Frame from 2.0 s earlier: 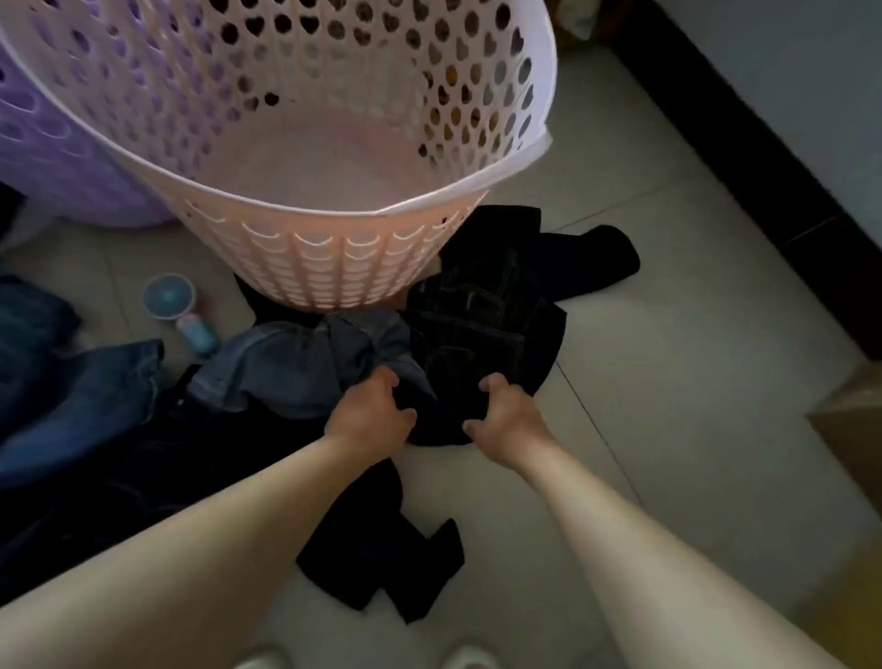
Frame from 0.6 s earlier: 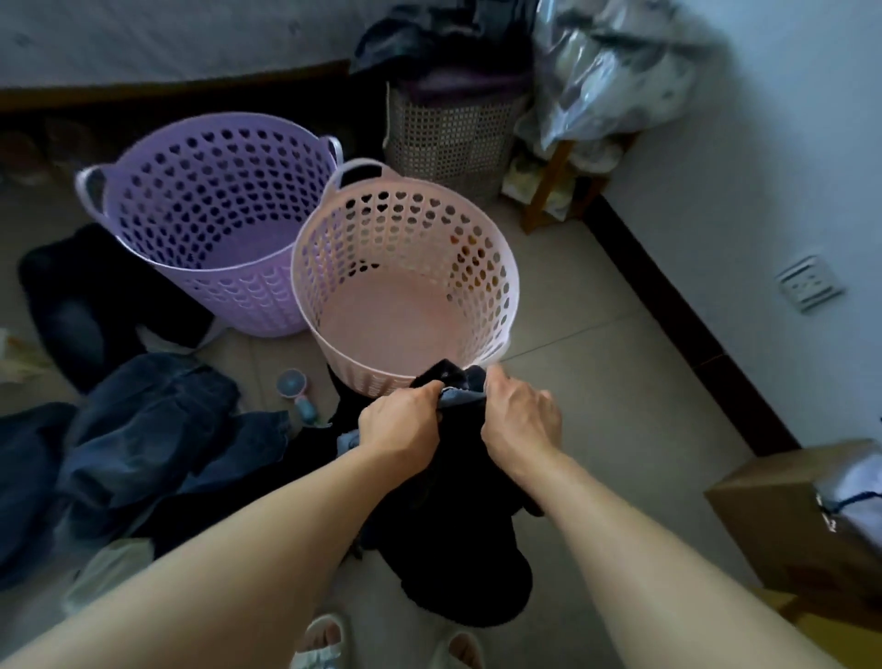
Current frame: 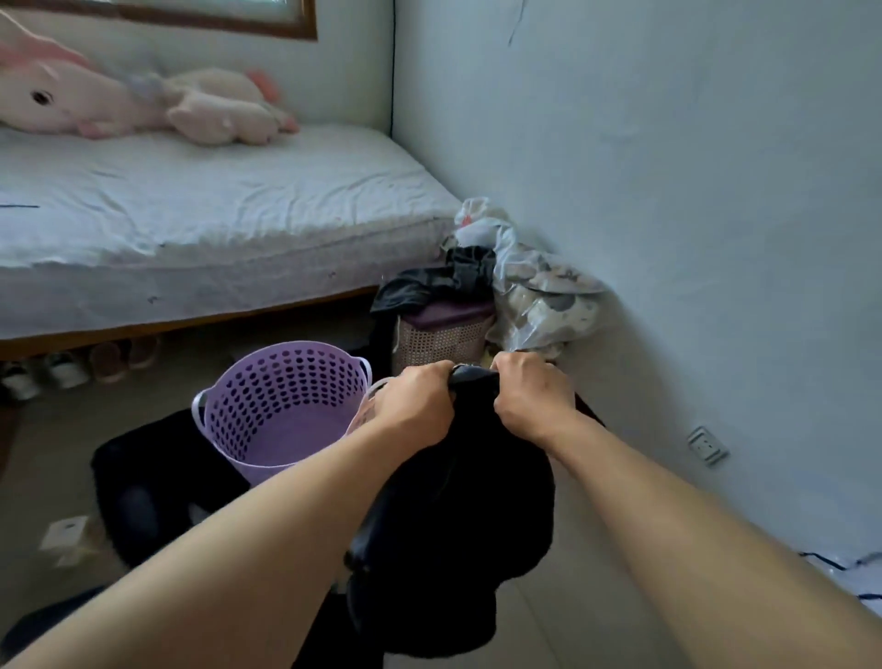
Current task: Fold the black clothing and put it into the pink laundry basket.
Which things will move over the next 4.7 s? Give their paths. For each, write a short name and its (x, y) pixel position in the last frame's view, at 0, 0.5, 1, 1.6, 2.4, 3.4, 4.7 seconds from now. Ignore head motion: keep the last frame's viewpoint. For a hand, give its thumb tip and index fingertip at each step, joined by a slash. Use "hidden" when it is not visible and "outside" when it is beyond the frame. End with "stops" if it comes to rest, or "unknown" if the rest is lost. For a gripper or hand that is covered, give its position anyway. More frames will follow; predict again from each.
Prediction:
black clothing with gray lining: (452, 510) (447, 408) (414, 502) stops
dark jeans with tan patch: (333, 641) (333, 641) (333, 641) (333, 641) (333, 641) outside outside
left hand: (449, 385)/(460, 381) (450, 233)/(468, 230) (414, 357)/(415, 353) (366, 449)/(362, 445) outside outside outside/(234, 667)
right hand: (506, 382)/(494, 366) (520, 229)/(508, 215) (449, 349)/(448, 335) (389, 435)/(393, 412) outside/(216, 648) outside (288, 656)/(278, 655)

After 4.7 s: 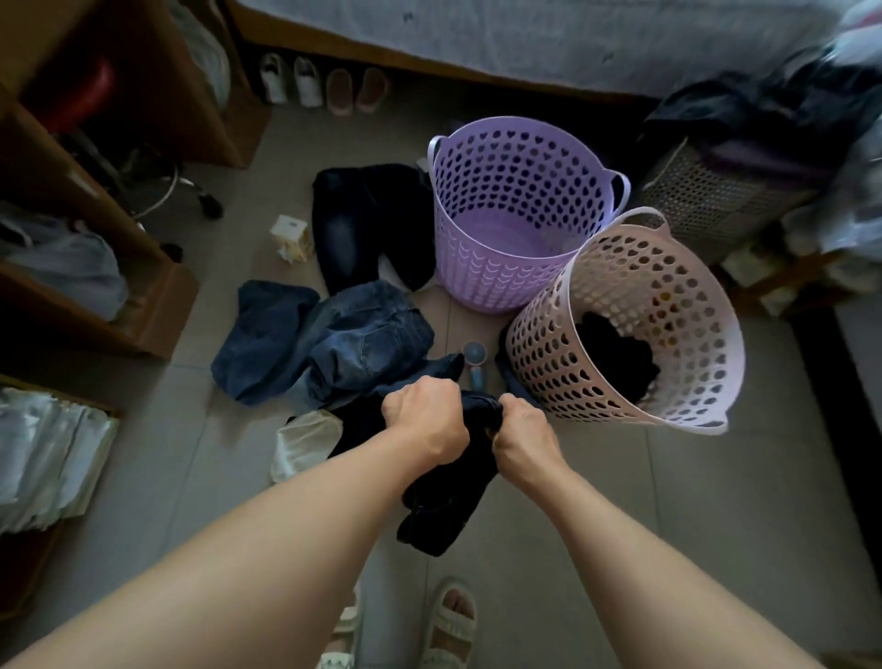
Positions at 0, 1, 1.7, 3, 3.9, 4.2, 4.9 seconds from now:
dark jeans with tan patch: (452, 483) (454, 472) (497, 450) (491, 396) stops
pink laundry basket: (631, 331) (631, 331) (603, 355) (591, 355) (680, 407) (662, 422) (679, 443)
left hand: (445, 417)/(453, 400) (493, 393)/(503, 387) (546, 360)/(547, 333) (548, 376)/(545, 378) (654, 415)/(650, 422) (628, 436)/(626, 445) (574, 420)/(580, 408)
right hand: (506, 422)/(497, 416) (532, 416)/(525, 395) (566, 392)/(569, 376) (583, 405)/(573, 406) (704, 467)/(689, 458) (676, 493)/(662, 480) (610, 439)/(608, 429)

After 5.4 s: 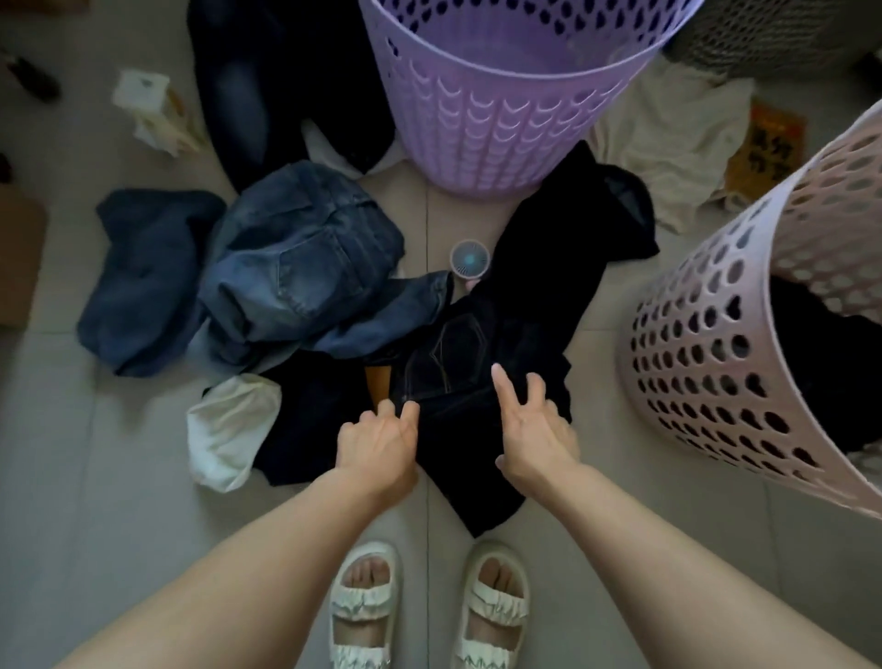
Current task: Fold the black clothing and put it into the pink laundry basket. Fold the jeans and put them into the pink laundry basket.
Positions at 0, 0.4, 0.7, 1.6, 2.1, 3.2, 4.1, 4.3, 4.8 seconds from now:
dark jeans with tan patch: (482, 372) (473, 386) (473, 383) (622, 564) hidden hidden (875, 312) stops
left hand: (415, 458)/(410, 401) (424, 427)/(429, 363) (443, 450)/(433, 368) unknown
right hand: (506, 454)/(498, 360) (481, 395)/(473, 371) (519, 405)/(497, 395) unknown

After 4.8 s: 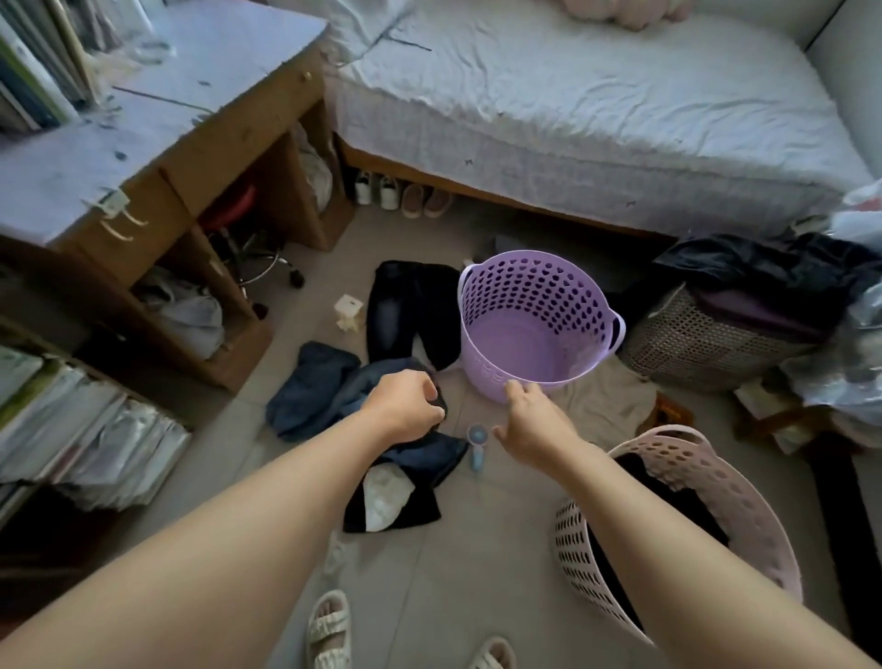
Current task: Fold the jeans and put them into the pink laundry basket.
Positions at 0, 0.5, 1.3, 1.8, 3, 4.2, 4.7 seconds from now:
blue jeans: (345, 393) (345, 393) (345, 393) (369, 394) (382, 402) (564, 432) (815, 474)
left hand: (439, 407)/(436, 402) (309, 399)/(314, 390) (355, 402)/(345, 385) (357, 425)/(346, 392) (356, 365)/(362, 360) (625, 315)/(628, 290) outside
right hand: (492, 423)/(507, 393) (357, 411)/(367, 387) (388, 405)/(386, 391) (362, 417)/(365, 389) (374, 349)/(374, 347) (740, 307)/(715, 282) outside

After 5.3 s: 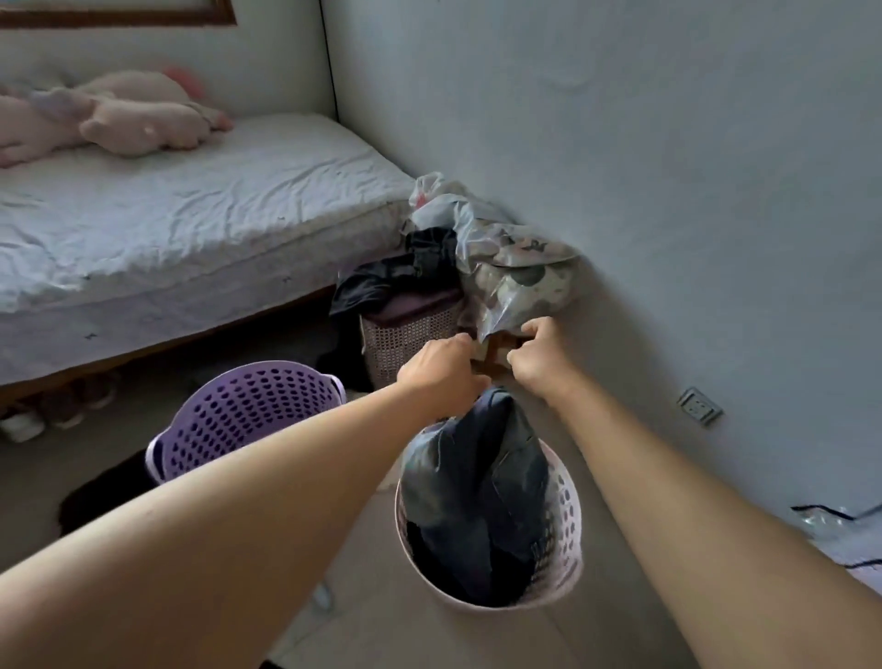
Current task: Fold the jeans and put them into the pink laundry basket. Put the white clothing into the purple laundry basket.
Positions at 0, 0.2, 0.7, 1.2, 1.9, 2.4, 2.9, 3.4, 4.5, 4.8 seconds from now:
small white clothing: outside outside outside outside outside outside outside outside (204, 467) (218, 512)
left hand: (489, 377)/(472, 353) (457, 405)/(449, 406) (337, 467)/(332, 467) (58, 629)/(63, 624) outside outside outside outside (183, 498)/(179, 467) (197, 579)/(185, 554)
right hand: (512, 354)/(517, 332) (484, 383)/(486, 361) (357, 446)/(372, 423) (99, 596)/(144, 562) outside outside outside outside (213, 479)/(213, 456) (241, 553)/(246, 522)

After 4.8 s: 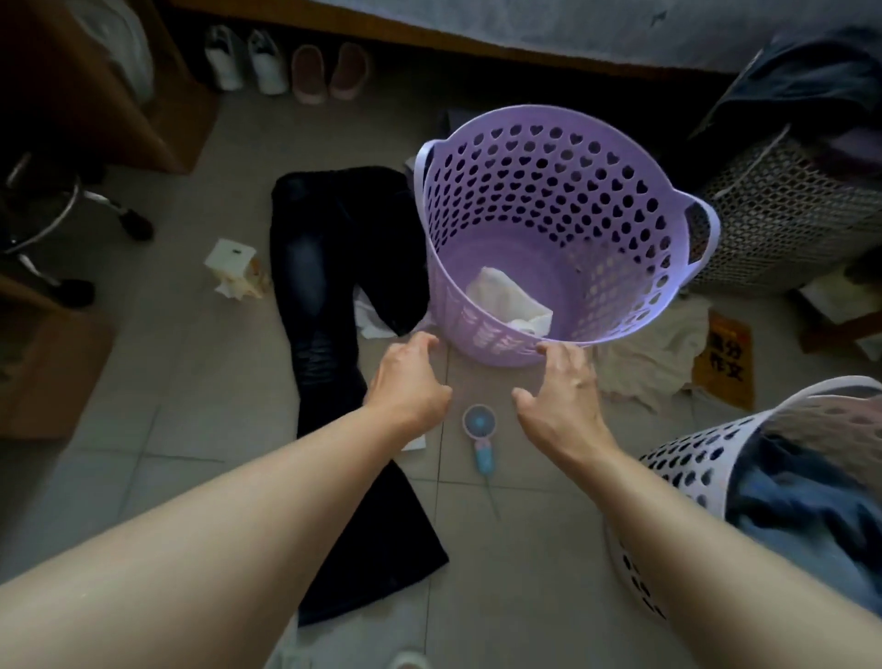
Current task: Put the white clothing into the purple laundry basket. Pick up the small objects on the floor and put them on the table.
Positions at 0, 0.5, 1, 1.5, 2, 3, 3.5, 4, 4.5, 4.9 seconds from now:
translucent white hair clip: outside outside outside (282, 646) (281, 634) (335, 437) (352, 437) (338, 439) (198, 354) outside
small white box: (415, 443) (415, 443) (415, 443) (415, 443) (415, 443) (415, 443) (393, 433) (393, 438) (291, 339) outside
left hand: (445, 382)/(436, 333) (338, 526)/(326, 484) (273, 656)/(261, 615) outside/(305, 633) (301, 658)/(290, 631) (351, 454)/(344, 431) (366, 450)/(358, 432) (352, 449)/(345, 432) (230, 367)/(198, 345) outside
right hand: (518, 391)/(537, 346) (386, 504)/(395, 457) (286, 627)/(299, 577) (327, 645)/(331, 601) (338, 641)/(337, 596) (392, 453)/(389, 415) (394, 449)/(389, 409) (386, 463)/(398, 413) (258, 372)/(305, 290) outside

